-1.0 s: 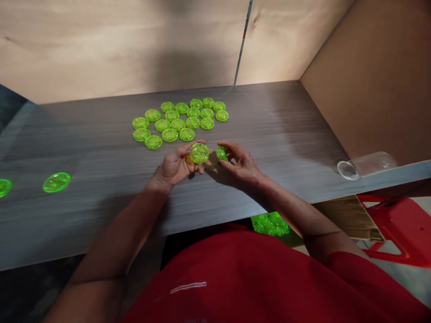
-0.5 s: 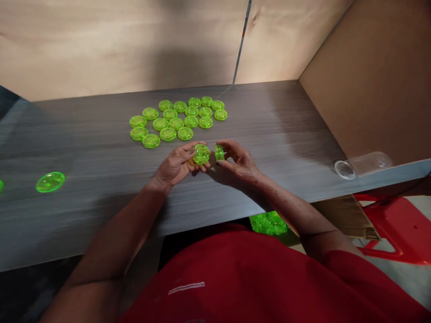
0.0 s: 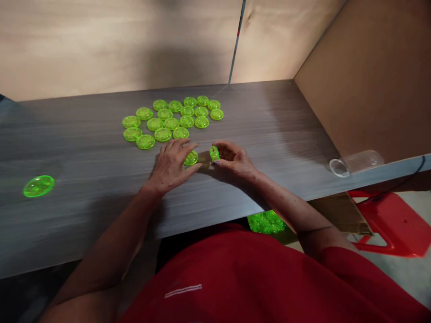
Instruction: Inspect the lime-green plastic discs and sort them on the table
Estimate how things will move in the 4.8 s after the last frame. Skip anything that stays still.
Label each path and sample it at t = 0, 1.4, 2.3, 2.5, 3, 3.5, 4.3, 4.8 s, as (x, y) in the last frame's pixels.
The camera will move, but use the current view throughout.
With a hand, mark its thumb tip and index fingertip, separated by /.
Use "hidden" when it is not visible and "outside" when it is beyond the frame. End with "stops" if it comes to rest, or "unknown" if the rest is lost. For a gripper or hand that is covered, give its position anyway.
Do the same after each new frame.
lime-green plastic disc: (214, 153) (211, 160) (209, 159) (209, 159) (207, 162) (204, 161) (204, 158) (203, 157)
left hand: (197, 163)/(199, 147) (215, 168)/(212, 156) (206, 158)/(204, 156) (206, 159)/(205, 158) (204, 162)/(204, 158) (204, 168)/(206, 152) (209, 168)/(205, 151) (209, 167)/(206, 151)
right hand: (210, 164)/(212, 148) (211, 166)/(204, 157) (203, 165)/(198, 159) (203, 165)/(199, 162) (211, 165)/(203, 159) (203, 170)/(199, 153) (199, 161)/(209, 156) (201, 158)/(211, 155)

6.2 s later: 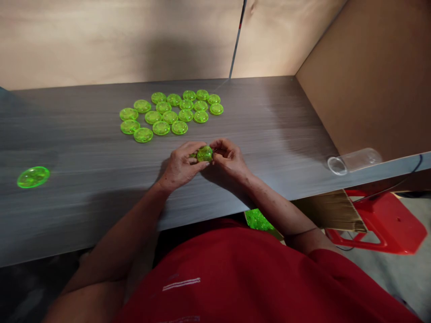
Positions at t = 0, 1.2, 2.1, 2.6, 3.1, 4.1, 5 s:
lime-green plastic disc: (192, 155) (192, 155) (192, 155) (187, 152) (183, 150) (185, 152) (179, 153)
lime-green plastic disc: (205, 153) (223, 162) (234, 165) (242, 164) (241, 129) stops
lime-green plastic disc: (216, 109) (216, 109) (216, 109) (216, 109) (216, 109) (216, 109) (206, 132)
left hand: (208, 163)/(209, 149) (225, 164)/(223, 161) (236, 159)/(234, 161) (205, 153)/(205, 146) (193, 161)/(192, 147) (188, 158)/(195, 150) (178, 144)/(190, 143)
right hand: (206, 157)/(211, 150) (221, 166)/(220, 162) (251, 153)/(250, 157) (242, 153)/(239, 148) (254, 68)/outside (223, 117)/(225, 103) (213, 133)/(200, 123)

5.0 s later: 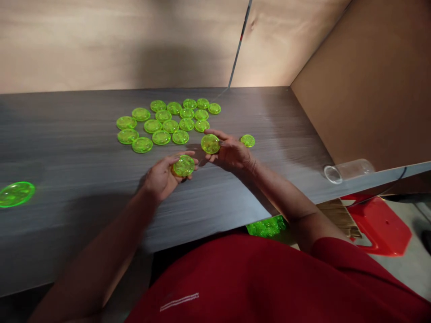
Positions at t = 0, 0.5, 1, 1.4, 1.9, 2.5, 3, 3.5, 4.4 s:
lime-green plastic disc: (183, 166) (180, 161) (182, 160) (180, 158) (188, 162) (182, 162) (180, 158) stops
lime-green plastic disc: (210, 144) (206, 150) (202, 155) (208, 150) (203, 153) (204, 151) (205, 141) (207, 144) (207, 144)
left hand: (181, 156)/(193, 154) (177, 149)/(188, 147) (178, 154)/(189, 146) (193, 162)/(186, 150) (192, 164)/(195, 154) (188, 164)/(191, 157) (185, 147)/(184, 143) (190, 138)/(186, 133) (182, 150)/(176, 135)
right hand: (217, 145)/(203, 134) (212, 146)/(201, 140) (208, 155)/(201, 144) (210, 145)/(204, 140) (204, 159)/(195, 147) (208, 155)/(200, 143) (205, 147)/(206, 137) (200, 130)/(198, 123) (193, 138)/(186, 125)

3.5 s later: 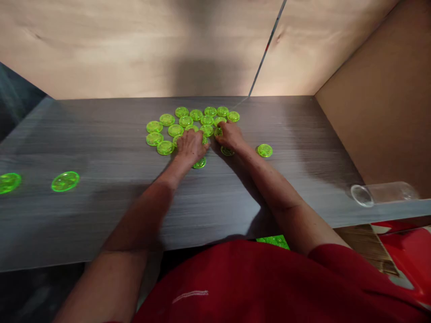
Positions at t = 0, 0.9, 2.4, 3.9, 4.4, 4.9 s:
lime-green plastic disc: (202, 140) (196, 149) (198, 151) (181, 145) (184, 154) (196, 151)
lime-green plastic disc: (219, 132) (216, 136) (214, 141) stops
left hand: (208, 143)/(204, 138) (201, 155)/(196, 140) (197, 154)/(196, 147) (180, 140)/(181, 141) (187, 145)/(189, 143) (200, 155)/(197, 149)
right hand: (217, 136)/(216, 129) (210, 143)/(205, 131) (195, 156)/(208, 160) (211, 145)/(214, 138) (191, 162)/(190, 151) (195, 155)/(198, 154)

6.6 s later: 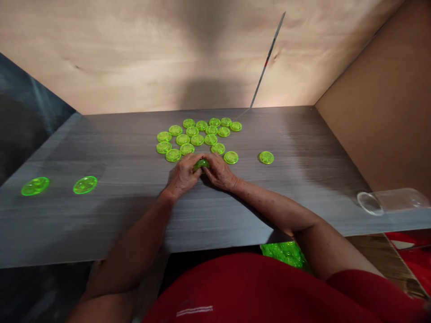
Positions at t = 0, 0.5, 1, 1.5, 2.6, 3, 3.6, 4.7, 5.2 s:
lime-green plastic disc: (201, 168) (201, 168) (201, 168) (201, 168) (201, 168) (201, 168) (201, 168) (204, 167) (209, 165)
lime-green plastic disc: (201, 163) (202, 163) (206, 162) (205, 161) (205, 160) (204, 160) (205, 160) (223, 173) (220, 177)
lime-green plastic disc: (173, 155) (173, 155) (175, 155) (172, 158) (188, 155) (186, 156) (186, 158) (168, 174) (168, 174)
left hand: (198, 169)/(207, 157) (199, 168)/(208, 159) (179, 156)/(178, 146) (178, 161)/(176, 154) (188, 163)/(192, 145) (188, 161)/(191, 144) (189, 163)/(190, 151) (210, 173)/(210, 159) (213, 173)/(210, 156)
right hand: (201, 166)/(197, 161) (200, 167)/(197, 160) (203, 166)/(201, 162) (203, 166)/(199, 157) (204, 165)/(199, 156) (204, 164)/(199, 155) (204, 165)/(201, 157) (226, 173)/(217, 165) (219, 173)/(215, 171)

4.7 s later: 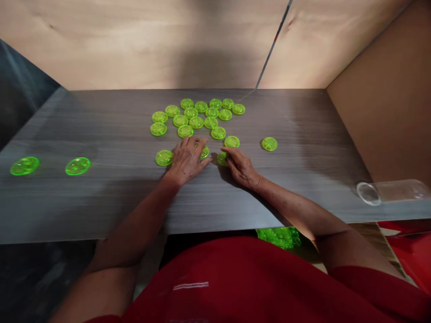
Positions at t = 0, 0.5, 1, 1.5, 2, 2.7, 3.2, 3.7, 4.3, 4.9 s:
lime-green plastic disc: (203, 153) (208, 149) (198, 146) (196, 148) (193, 151) (193, 151) (203, 139) (212, 129) (212, 136) (204, 138)
lime-green plastic disc: (269, 144) (269, 144) (269, 144) (269, 144) (269, 144) (269, 144) (269, 144) (257, 140) (237, 133) (220, 131)
lime-green plastic disc: (232, 142) (232, 142) (232, 142) (232, 142) (232, 142) (229, 143) (224, 145) (213, 125) (213, 133) (204, 134)
lime-green plastic disc: (223, 159) (220, 164) (221, 165) (224, 154) (218, 152) (215, 166) stops
left hand: (210, 159)/(209, 144) (212, 159)/(210, 141) (198, 154)/(204, 138) (218, 157)/(218, 139) (222, 162)/(220, 143) (215, 170)/(221, 162) (221, 152)/(218, 136) (217, 138)/(214, 122) (215, 145)/(215, 129) (209, 147)/(205, 129)
right hand: (226, 159)/(217, 151) (219, 160)/(214, 157) (210, 178)/(217, 159) (215, 163)/(218, 144) (223, 162)/(218, 139) (223, 152)/(222, 133) (219, 156)/(218, 135) (234, 134)/(236, 116) (228, 144)/(228, 127) (214, 145)/(212, 127)

